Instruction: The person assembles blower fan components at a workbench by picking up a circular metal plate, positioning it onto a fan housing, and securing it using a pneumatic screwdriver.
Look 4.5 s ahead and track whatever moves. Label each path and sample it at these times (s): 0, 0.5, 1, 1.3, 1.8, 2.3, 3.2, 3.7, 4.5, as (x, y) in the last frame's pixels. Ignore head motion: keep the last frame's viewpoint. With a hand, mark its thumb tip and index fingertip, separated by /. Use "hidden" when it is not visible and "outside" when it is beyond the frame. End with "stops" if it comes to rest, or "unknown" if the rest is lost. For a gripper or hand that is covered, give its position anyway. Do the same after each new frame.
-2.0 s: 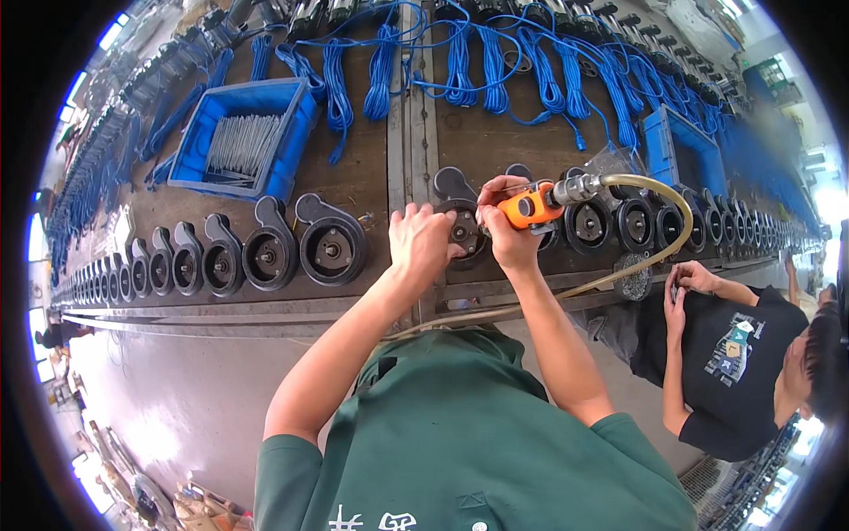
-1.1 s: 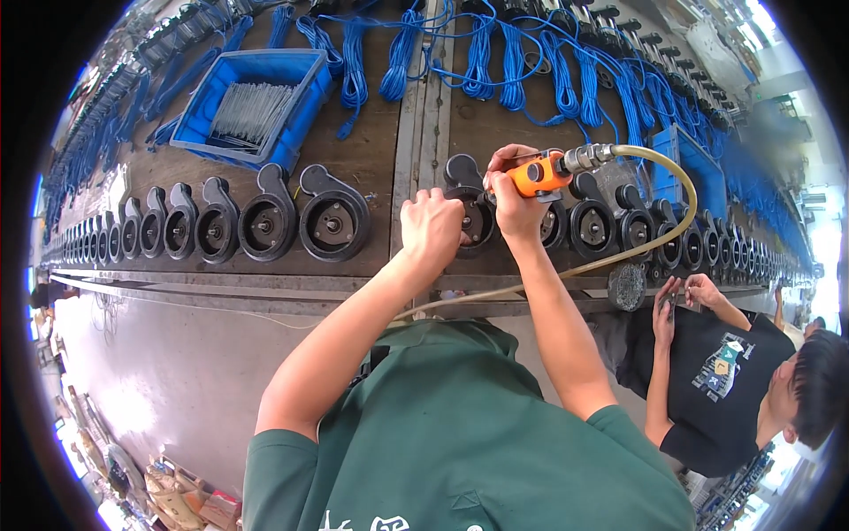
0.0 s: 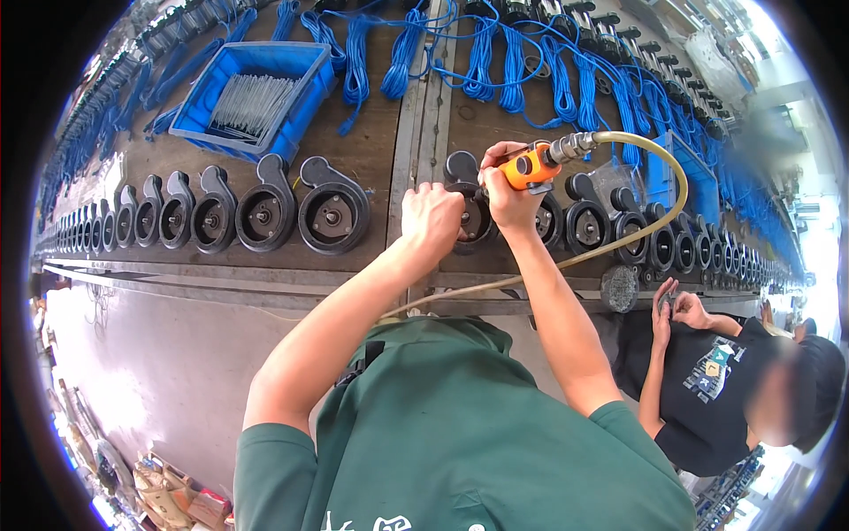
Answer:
orange pneumatic screwdriver: (531, 166) (549, 207) (546, 213) (532, 220) (544, 178) (531, 168) (516, 187) (499, 193) (535, 214)
left hand: (461, 233)/(448, 215) (458, 234)/(450, 215) (460, 233)/(450, 214) (461, 234)/(447, 216) (454, 235)/(424, 213) (454, 230)/(436, 215) stops
right hand: (485, 167)/(491, 152) (505, 200)/(508, 181) (503, 208)/(506, 189) (490, 215)/(494, 200) (501, 173)/(505, 154) (488, 166)/(493, 151) (471, 188)/(469, 165) (455, 194)/(457, 176) (492, 208)/(493, 179)

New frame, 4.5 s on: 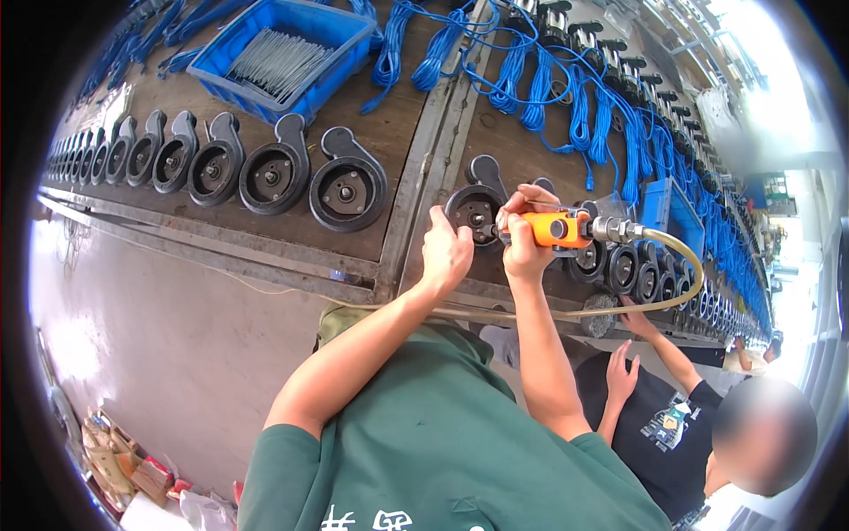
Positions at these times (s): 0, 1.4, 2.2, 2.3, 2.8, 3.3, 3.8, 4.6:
orange pneumatic screwdriver: (556, 230) (532, 243) (569, 241) (576, 250) (542, 267) (555, 265) (554, 265) (541, 237)
left hand: (462, 228)/(442, 212) (460, 228)/(439, 212) (480, 258)/(454, 221) (584, 299)/(570, 217) (640, 305)/(610, 307) (638, 274)/(626, 288) (639, 275)/(623, 290) (659, 294)/(647, 271)
right hand: (516, 216)/(522, 189) (491, 245)/(484, 228) (526, 223)/(536, 207) (516, 231)/(525, 213) (498, 276)/(492, 268) (527, 248)/(510, 269) (513, 266)/(512, 264) (508, 242)/(510, 218)

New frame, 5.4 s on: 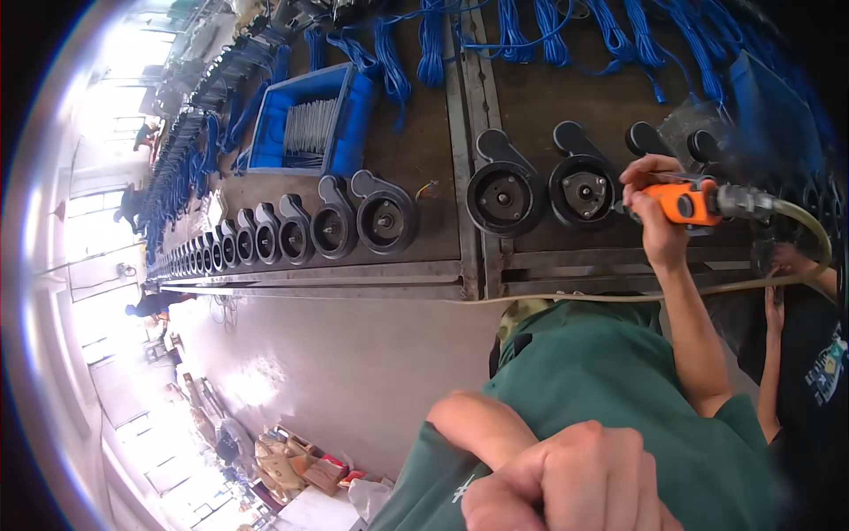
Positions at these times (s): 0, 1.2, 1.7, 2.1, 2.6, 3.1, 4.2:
orange pneumatic screwdriver: (682, 203) (692, 180) (687, 168) (661, 164) (657, 141) (650, 132) (635, 118)
left hand: outside/(532, 530) (572, 209)/(575, 175) (580, 211)/(577, 172) (579, 211)/(572, 178) (581, 210)/(565, 190) stops
right hand: (639, 192)/(641, 165) (643, 170)/(649, 144) (636, 160)/(641, 135) (610, 164)/(611, 145) (610, 140)/(613, 122) (601, 136)/(608, 118) (590, 132)/(593, 119)

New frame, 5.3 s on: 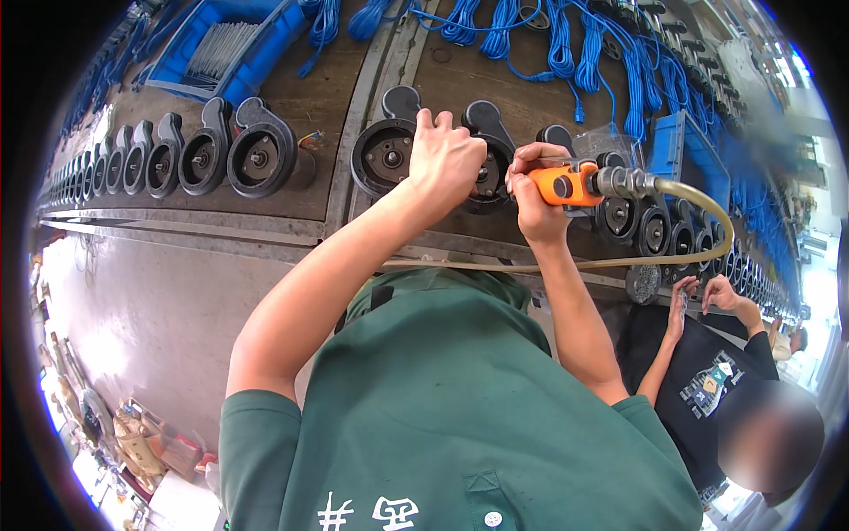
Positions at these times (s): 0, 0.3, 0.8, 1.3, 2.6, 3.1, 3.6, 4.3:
orange pneumatic screwdriver: (565, 185) (582, 180) (576, 179) (571, 186) (518, 147) (516, 136) (576, 183) (557, 192)
left hand: (465, 180)/(463, 165) (466, 185)/(459, 164) (466, 185)/(461, 165) (474, 180)/(465, 168) (473, 187)/(459, 194) (472, 187)/(458, 193) stops
right hand: (514, 174)/(525, 156) (527, 168)/(537, 147) (523, 171)/(530, 149) (519, 173)/(526, 152) (467, 148)/(468, 125) (466, 143)/(467, 118) (525, 173)/(531, 147) (507, 185)/(514, 167)

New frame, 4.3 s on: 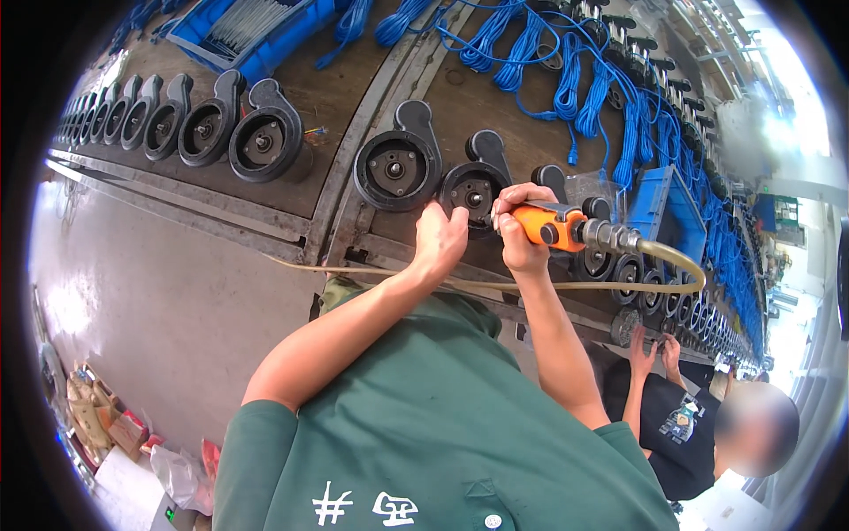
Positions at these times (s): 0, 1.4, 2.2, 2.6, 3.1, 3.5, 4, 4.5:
orange pneumatic screwdriver: (549, 227) (597, 192) (646, 293) (646, 267) (619, 247) (623, 236) (630, 226) (626, 219)
left hand: (459, 208)/(443, 214) (468, 227)/(451, 216) (526, 229)/(539, 207) (526, 238)/(549, 212) (528, 243)/(530, 212) (529, 242)/(523, 219) stops
right hand: (503, 214)/(513, 198) (553, 171)/(567, 151) (624, 262)/(641, 252) (618, 239)/(635, 229) (588, 226)/(603, 215) (590, 215)/(603, 205) (598, 203)/(611, 195) (591, 199)/(604, 192)

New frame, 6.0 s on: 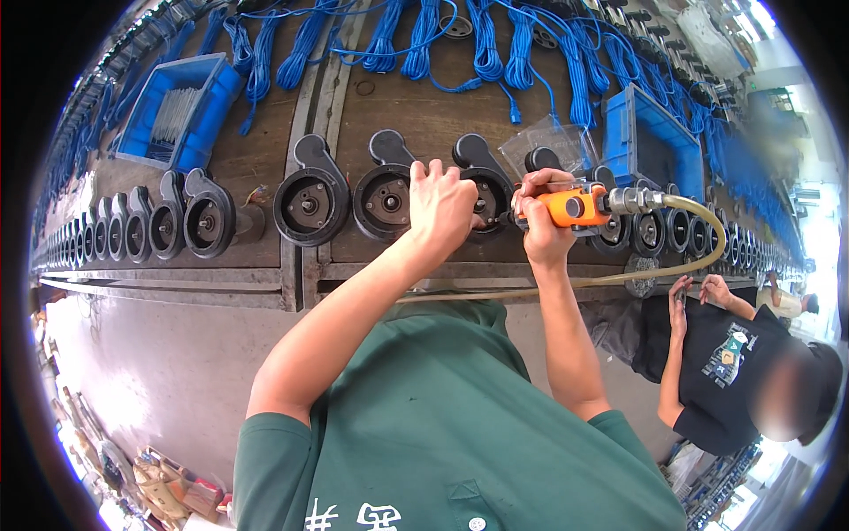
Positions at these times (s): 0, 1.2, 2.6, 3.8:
orange pneumatic screwdriver: (573, 207) (575, 205) (561, 201) (606, 212)
left hand: (477, 222)/(463, 201) (478, 220)/(463, 201) (479, 221)/(462, 201) (496, 237)/(485, 215)
right hand: (527, 198)/(536, 179) (531, 194)/(541, 177) (515, 196)/(524, 179) (555, 199)/(567, 175)

